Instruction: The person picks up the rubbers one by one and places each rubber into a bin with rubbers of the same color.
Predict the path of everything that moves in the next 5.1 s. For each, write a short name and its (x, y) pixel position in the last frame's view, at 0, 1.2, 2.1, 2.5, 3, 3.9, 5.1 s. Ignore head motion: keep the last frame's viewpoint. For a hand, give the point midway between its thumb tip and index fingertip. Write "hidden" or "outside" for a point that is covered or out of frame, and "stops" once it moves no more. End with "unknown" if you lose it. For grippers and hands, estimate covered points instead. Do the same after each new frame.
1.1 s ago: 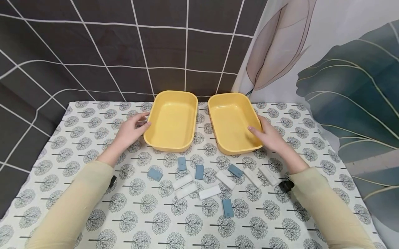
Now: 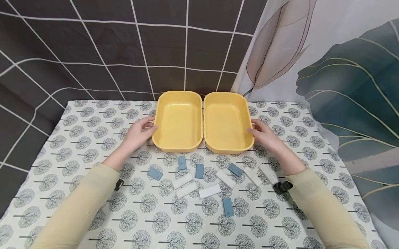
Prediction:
white rectangular eraser: (269, 174) (269, 174) (269, 174) (269, 174) (267, 173) (267, 174) (234, 134)
right hand: (251, 124) (252, 125) (273, 154) (274, 166) (271, 174) (270, 174) (239, 132)

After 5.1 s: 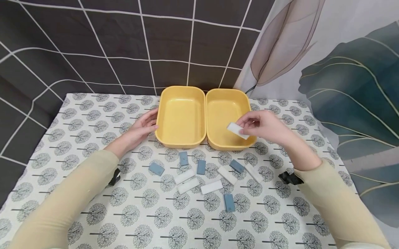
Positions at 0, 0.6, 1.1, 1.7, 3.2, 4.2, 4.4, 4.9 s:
white rectangular eraser: (238, 131) (206, 125) (188, 129) (181, 135) stops
right hand: (243, 129) (209, 123) (189, 127) (182, 133) (182, 136) (194, 122) (200, 125) (225, 140)

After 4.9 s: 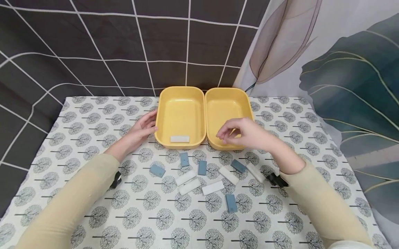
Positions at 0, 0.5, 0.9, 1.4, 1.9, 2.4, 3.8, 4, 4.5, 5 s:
white rectangular eraser: (256, 172) (256, 172) (256, 172) (256, 172) (255, 172) (255, 171) (256, 173) (255, 170) (245, 160) (222, 145)
right hand: (224, 140) (244, 154) (256, 163) (261, 170) (259, 173) (258, 173) (260, 171) (260, 169) (249, 159) (225, 142)

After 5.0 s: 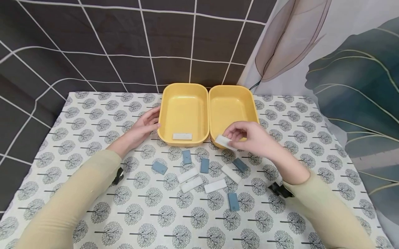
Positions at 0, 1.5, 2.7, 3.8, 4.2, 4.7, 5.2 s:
white rectangular eraser: (227, 143) (189, 125) (183, 130) stops
right hand: (229, 141) (190, 122) (184, 127) (184, 127) (183, 125) (184, 118) (197, 120)

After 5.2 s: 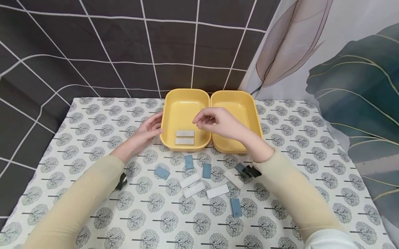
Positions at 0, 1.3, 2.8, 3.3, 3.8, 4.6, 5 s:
white rectangular eraser: (234, 179) (234, 179) (234, 179) (233, 180) (232, 181) (229, 173) (223, 168)
right hand: (199, 124) (236, 163) (232, 176) (232, 177) (230, 179) (228, 172) (220, 166)

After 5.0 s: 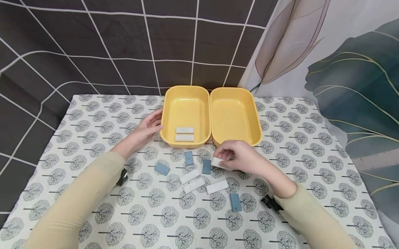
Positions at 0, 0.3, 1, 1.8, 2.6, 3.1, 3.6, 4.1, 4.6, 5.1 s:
white rectangular eraser: (223, 164) (215, 156) (201, 134) (191, 124) (188, 122) stops
right hand: (220, 162) (213, 153) (199, 131) (188, 121) (185, 119) stops

